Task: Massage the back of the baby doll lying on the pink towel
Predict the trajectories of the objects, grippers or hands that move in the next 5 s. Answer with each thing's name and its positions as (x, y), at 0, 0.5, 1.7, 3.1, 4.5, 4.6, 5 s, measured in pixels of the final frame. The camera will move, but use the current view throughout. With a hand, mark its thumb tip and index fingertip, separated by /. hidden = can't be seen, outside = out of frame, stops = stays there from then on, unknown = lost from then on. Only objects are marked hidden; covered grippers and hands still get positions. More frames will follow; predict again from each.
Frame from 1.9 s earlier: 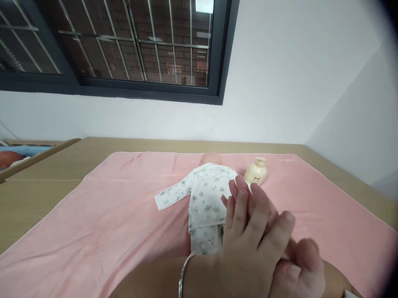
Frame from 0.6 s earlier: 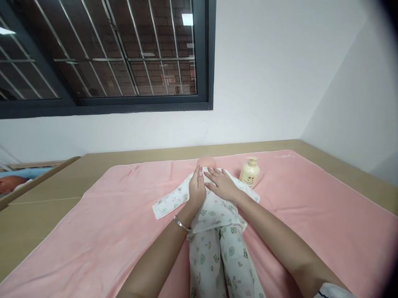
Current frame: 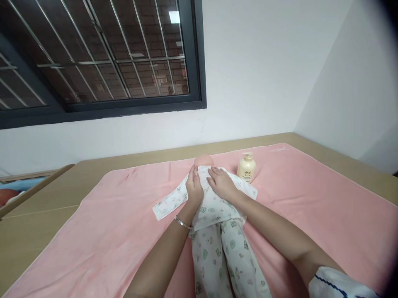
left hand: (196, 172)/(195, 165) (199, 178)/(203, 175) (206, 183)/(201, 173) (204, 181)/(203, 174) stops

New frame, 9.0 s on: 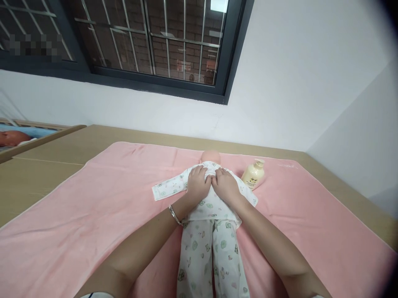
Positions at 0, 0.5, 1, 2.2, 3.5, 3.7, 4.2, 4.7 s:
left hand: (207, 175)/(208, 170) (207, 175)/(209, 174) (207, 175)/(207, 169) (207, 175)/(208, 168) (206, 177)/(209, 172) (206, 176)/(205, 169) (205, 176)/(203, 167) (202, 176)/(200, 164)
right hand: (213, 176)/(215, 174) (213, 174)/(214, 168) (213, 179)/(213, 172) (212, 176)/(212, 166) (211, 176)/(212, 167) (212, 175)/(213, 167) (219, 169)/(216, 165) (212, 175)/(211, 166)

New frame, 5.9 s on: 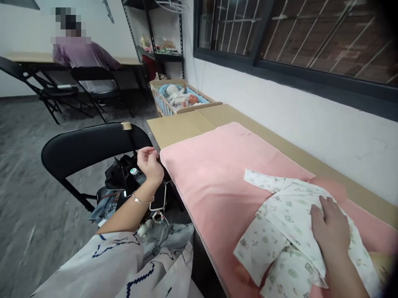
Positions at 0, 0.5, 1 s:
left hand: (157, 154)/(153, 150) (167, 189)/(161, 188) unknown

